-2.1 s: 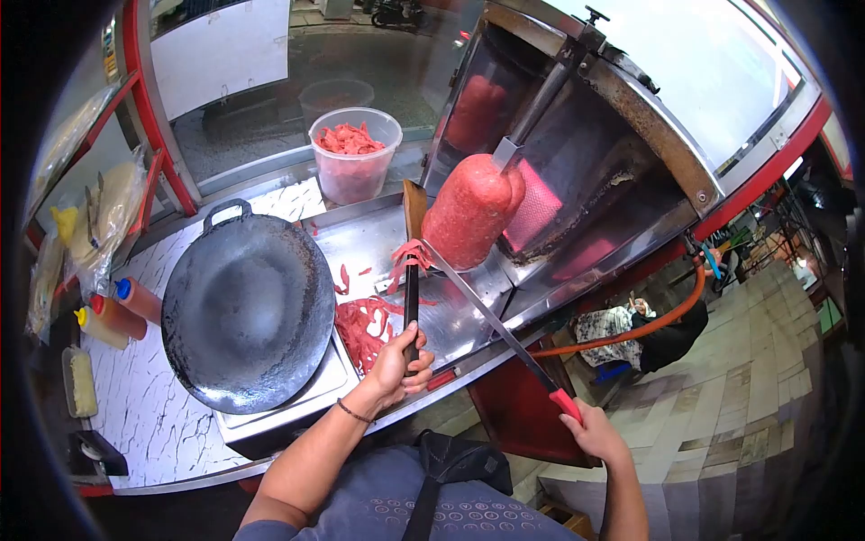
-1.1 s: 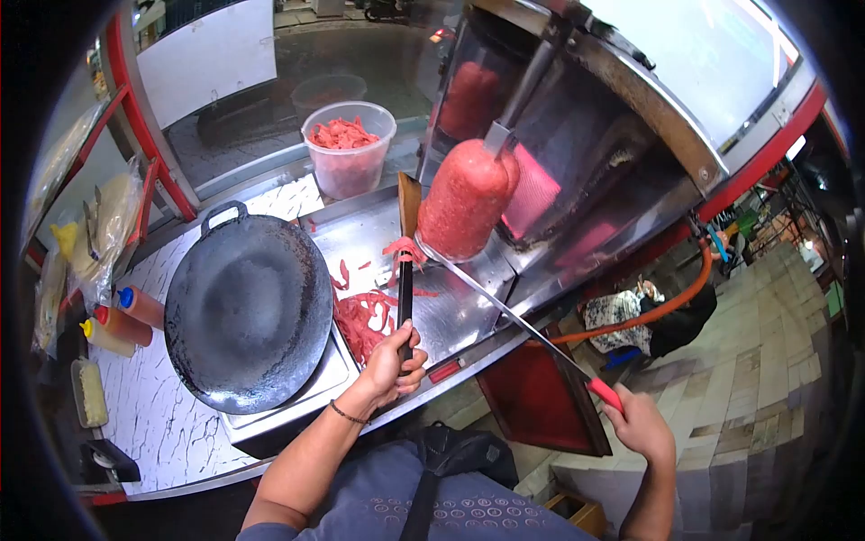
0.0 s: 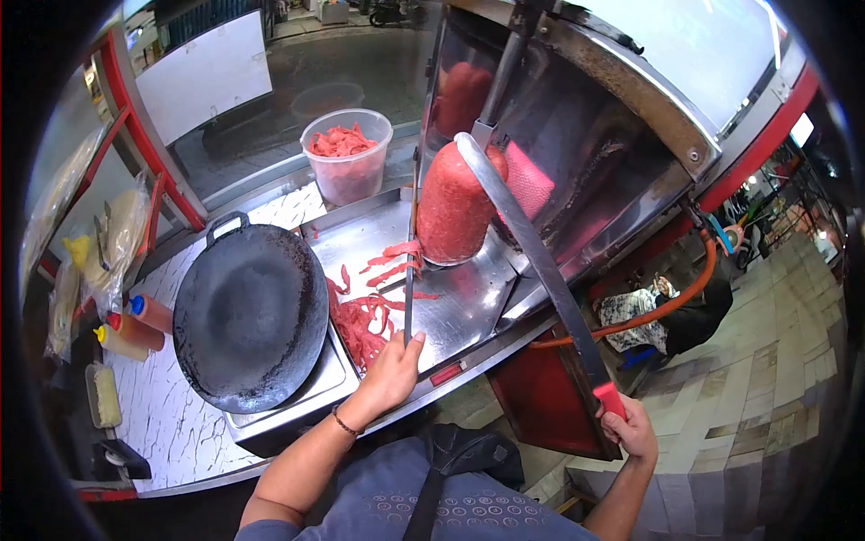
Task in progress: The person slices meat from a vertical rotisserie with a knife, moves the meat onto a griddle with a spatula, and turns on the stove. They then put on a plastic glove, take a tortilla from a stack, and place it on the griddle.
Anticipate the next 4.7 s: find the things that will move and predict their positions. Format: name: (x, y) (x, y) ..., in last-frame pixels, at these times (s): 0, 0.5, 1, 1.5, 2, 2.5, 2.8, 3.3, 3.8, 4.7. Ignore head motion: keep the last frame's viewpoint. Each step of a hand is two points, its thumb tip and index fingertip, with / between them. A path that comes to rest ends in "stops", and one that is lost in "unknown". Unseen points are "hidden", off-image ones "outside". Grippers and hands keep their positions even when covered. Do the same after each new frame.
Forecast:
long knife with red handle: (551, 277) (524, 260) (529, 268) (540, 264) (517, 289) (499, 282) (524, 260) (503, 238) (468, 251) (440, 331)
black spatula: (411, 264) (371, 263) (369, 264) (354, 266) (397, 291) (338, 270) (275, 288) (393, 282) (388, 284) (289, 298)
sliced meat strips: (397, 260) (357, 255) (350, 272) (372, 302) (372, 320) (366, 330) stops
left hand: (417, 333)/(409, 349) (365, 327)/(356, 356) (326, 341)/(313, 356) (289, 254)/(296, 232) (324, 286)/(351, 271) (298, 284)/(295, 284) (254, 313)/(250, 302) (384, 347)/(373, 347) (369, 353)/(361, 361) (299, 393)/(302, 392)
right hand: (603, 412)/(599, 411) (582, 395)/(575, 397) (580, 394)/(575, 397) (582, 400)/(575, 402) (566, 417)/(560, 419) (556, 405)/(550, 408) (572, 392)/(566, 394) (561, 372)/(553, 373) (548, 378)/(529, 383) (479, 416)/(491, 395)

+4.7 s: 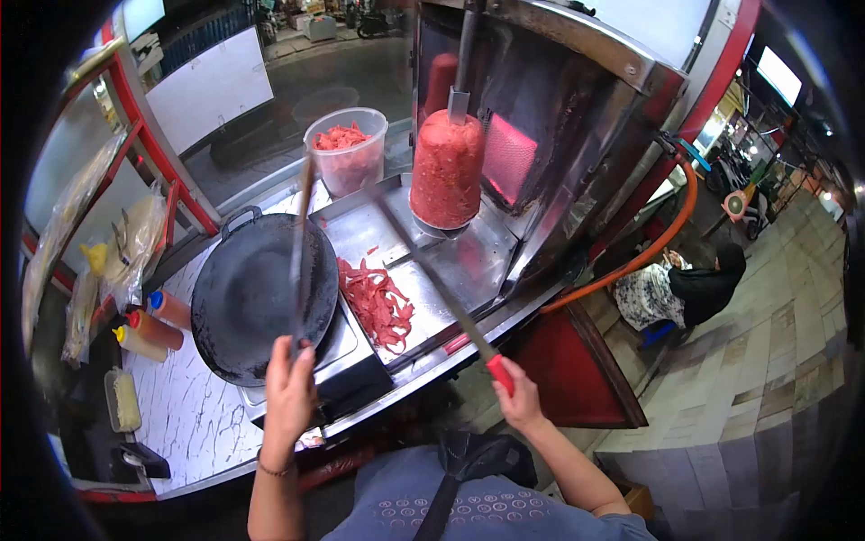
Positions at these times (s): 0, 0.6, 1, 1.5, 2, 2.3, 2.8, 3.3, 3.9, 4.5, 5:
long knife with red handle: (446, 295) (434, 330) (540, 397) (508, 387) (488, 366) (445, 313) (536, 378) (474, 310) (555, 394) (529, 407) (470, 376)
black spatula: (299, 257) (322, 364) (361, 339) (415, 266) (305, 309) (353, 300) (361, 424) (390, 433) (410, 318) (368, 326) (361, 293)
sliced meat strips: (376, 303) (376, 303) (376, 303) (376, 303) (376, 303) (376, 303) (376, 303) (376, 303) (376, 303) (397, 322) (413, 327)
left hand: (308, 347)/(311, 348) (348, 448)/(356, 441) (368, 405)/(373, 408) (415, 315)/(406, 330) (303, 394)/(315, 393) (335, 394)/(347, 392) (337, 493)/(343, 492) (365, 497)/(369, 495) (385, 398)/(386, 395) (328, 343)/(308, 336) (320, 286)/(297, 282)
right hand: (492, 379)/(502, 355) (488, 385)/(483, 366) (574, 446)/(581, 427) (552, 424)/(539, 423) (529, 401)/(516, 401) (489, 356)/(474, 357) (587, 430)/(586, 412) (512, 360)/(511, 337) (601, 444)/(597, 432) (580, 435)/(567, 438) (479, 386)/(469, 392)

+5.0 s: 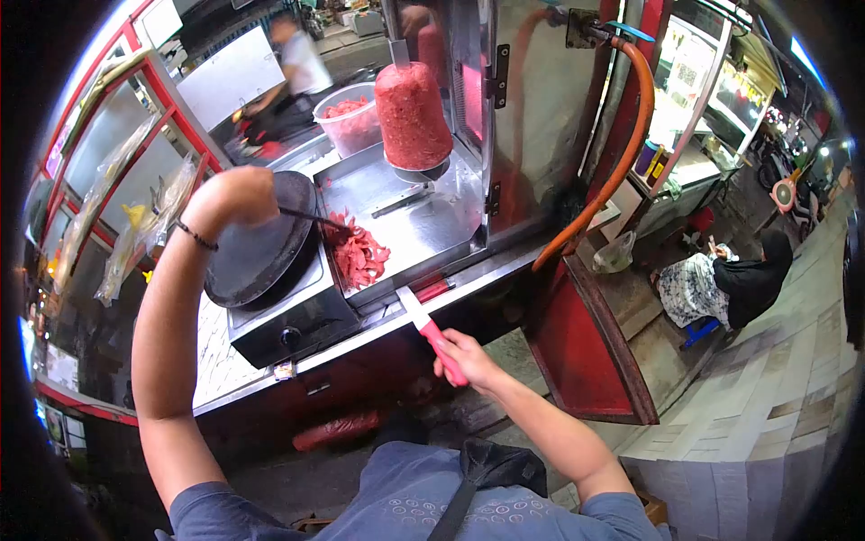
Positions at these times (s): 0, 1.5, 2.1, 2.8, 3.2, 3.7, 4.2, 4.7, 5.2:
long knife with red handle: (418, 314) (404, 298) stops
black spatula: (308, 216) (371, 196) (378, 154) (355, 145) (347, 163) (347, 176) (371, 250) (370, 260) (370, 260)
left hand: (269, 205)/(256, 205) (385, 243)/(394, 255) (390, 210)/(382, 228) (345, 200)/(348, 220) (337, 218)/(346, 234) (333, 234)/(330, 245) (362, 301)/(342, 290) (343, 431)/(339, 430) (336, 471)/(338, 483)
right hand: (439, 334)/(431, 342) (556, 441)/(561, 434) (549, 448)/(553, 442) (547, 450)/(550, 445) (547, 452)/(551, 447) (551, 451)/(554, 448) (550, 451)/(552, 448) (538, 455)/(540, 453) (497, 474)/(503, 470)

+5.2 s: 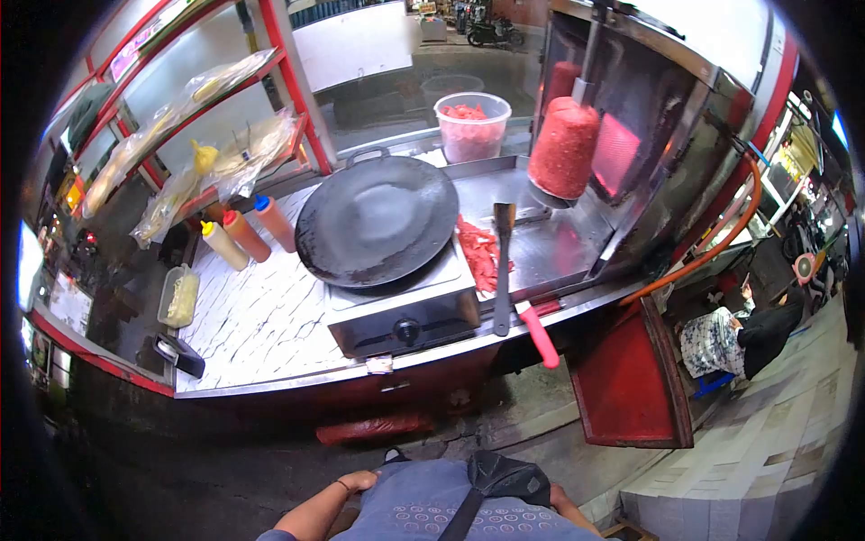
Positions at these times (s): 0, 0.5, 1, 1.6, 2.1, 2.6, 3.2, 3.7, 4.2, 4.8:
black spatula: (503, 268) (503, 268) (503, 268) (503, 268) (503, 268) (503, 268) (512, 252) (587, 225) (540, 183) (578, 225)
kebab meat cylinder on spit: (565, 149) (565, 149) (565, 149) (565, 149) (565, 149) (565, 149) (565, 149) (568, 148) (547, 142) (565, 148)
black stove knob: (407, 331) (407, 331) (405, 329) (401, 329) (388, 327) (408, 328) stops
left hand: (385, 472)/(380, 483) (371, 458)/(367, 458) (415, 336)/(398, 347) (405, 323)/(411, 339) (387, 318)/(404, 329) (422, 330)/(403, 335) (380, 439)/(374, 441) (374, 483)/(370, 486) (371, 463)/(368, 463) (377, 471)/(375, 473)
right hand: (536, 487)/(539, 484) (532, 471)/(534, 465) (565, 446)/(567, 441) (565, 454)/(566, 452) (543, 489)/(543, 486) (592, 439)/(594, 431) (520, 312)/(526, 291) (630, 272)/(631, 268) (584, 224)/(586, 223) (632, 276)/(631, 269)

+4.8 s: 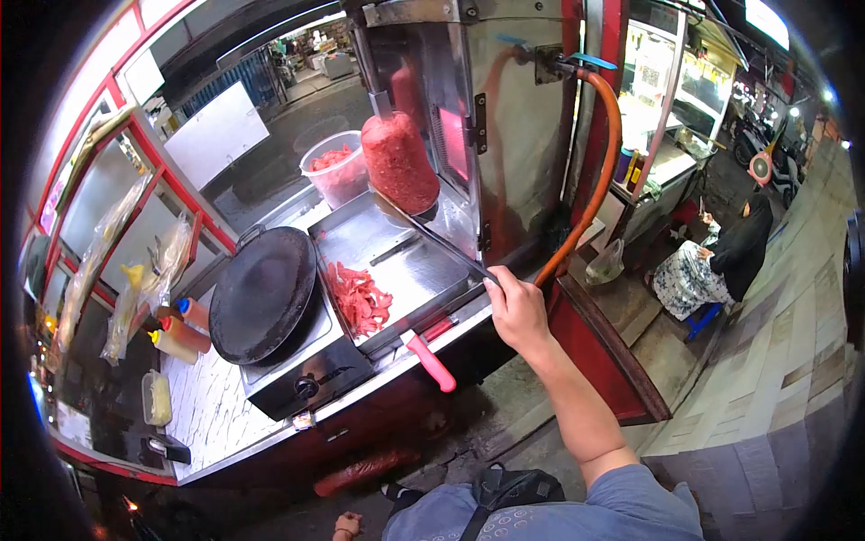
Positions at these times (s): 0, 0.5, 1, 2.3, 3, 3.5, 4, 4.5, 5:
black spatula: (435, 237) (393, 284) (376, 298) stops
left hand: (361, 512)/(361, 514) (351, 497)/(364, 494) (245, 516)/(261, 519) outside (360, 494)/(364, 495) (382, 482)/(379, 487) (366, 522)/(369, 524) (353, 497)/(353, 499) (307, 496)/(307, 496)
right hand: (489, 277)/(491, 268) (444, 314)/(436, 295) (388, 331)/(388, 303) (427, 454)/(418, 457) (464, 442)/(456, 443) (511, 312)/(516, 279) (453, 384)/(456, 382) (410, 398)/(409, 385) (398, 403)/(408, 397)

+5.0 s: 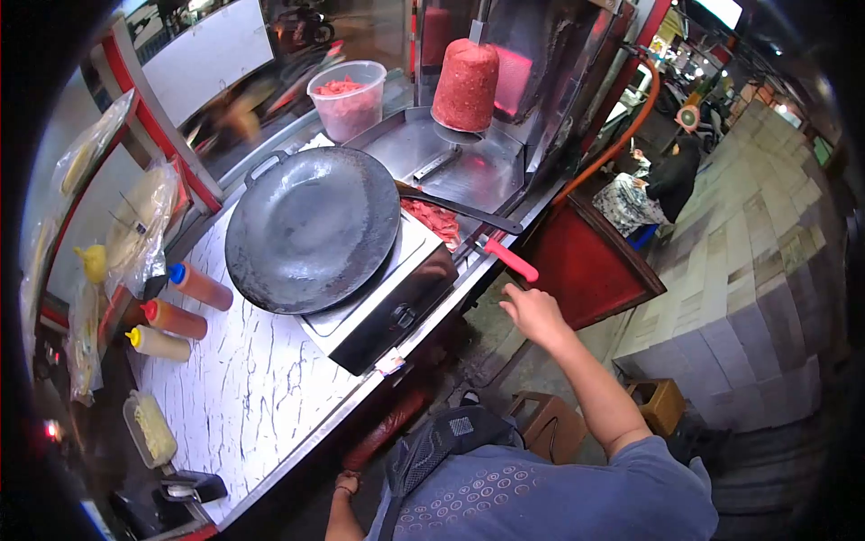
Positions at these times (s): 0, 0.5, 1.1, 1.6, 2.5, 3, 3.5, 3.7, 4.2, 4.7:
black spatula: (457, 207) (445, 196) (525, 181) (554, 256) hidden hidden hidden hidden hidden hidden
left hand: (359, 471)/(359, 471) (343, 470)/(344, 469) (329, 465)/(333, 466) (337, 471)/(340, 471) unknown
right hand: (505, 298)/(511, 291) (501, 210)/(488, 193) (589, 197)/(586, 182) (591, 295)/(594, 289) unknown

